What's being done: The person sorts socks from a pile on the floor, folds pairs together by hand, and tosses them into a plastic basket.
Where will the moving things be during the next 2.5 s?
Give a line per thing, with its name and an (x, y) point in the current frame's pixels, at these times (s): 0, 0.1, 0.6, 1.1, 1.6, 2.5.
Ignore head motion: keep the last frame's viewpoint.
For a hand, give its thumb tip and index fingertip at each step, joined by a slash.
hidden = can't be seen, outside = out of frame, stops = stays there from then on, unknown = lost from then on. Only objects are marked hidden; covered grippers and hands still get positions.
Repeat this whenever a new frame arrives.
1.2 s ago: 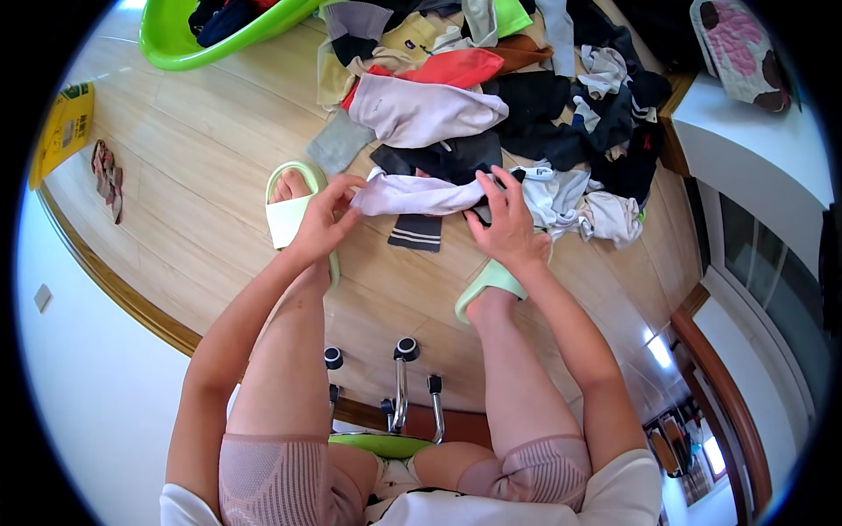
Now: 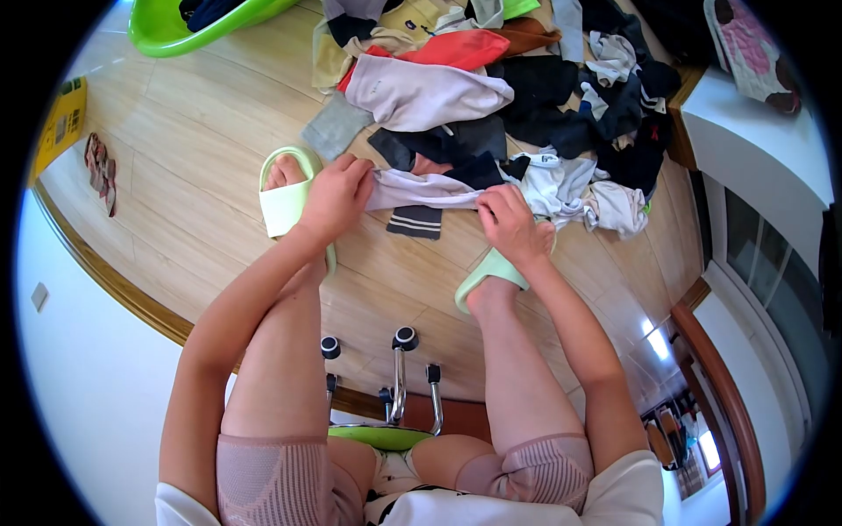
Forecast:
pale lavender sock: (421, 191) (420, 191) (426, 173) (426, 168) (429, 146) (429, 146)
left hand: (372, 178)/(372, 167) (360, 171)/(364, 167) (329, 133)/(332, 127) (374, 160)/(371, 136) (353, 107)/(349, 117) (345, 127)/(350, 132)
right hand: (482, 207)/(484, 201) (485, 208)/(488, 200) (490, 173)/(494, 170) (482, 178)/(488, 173) (505, 138)/(499, 141) (514, 141)/(509, 143)

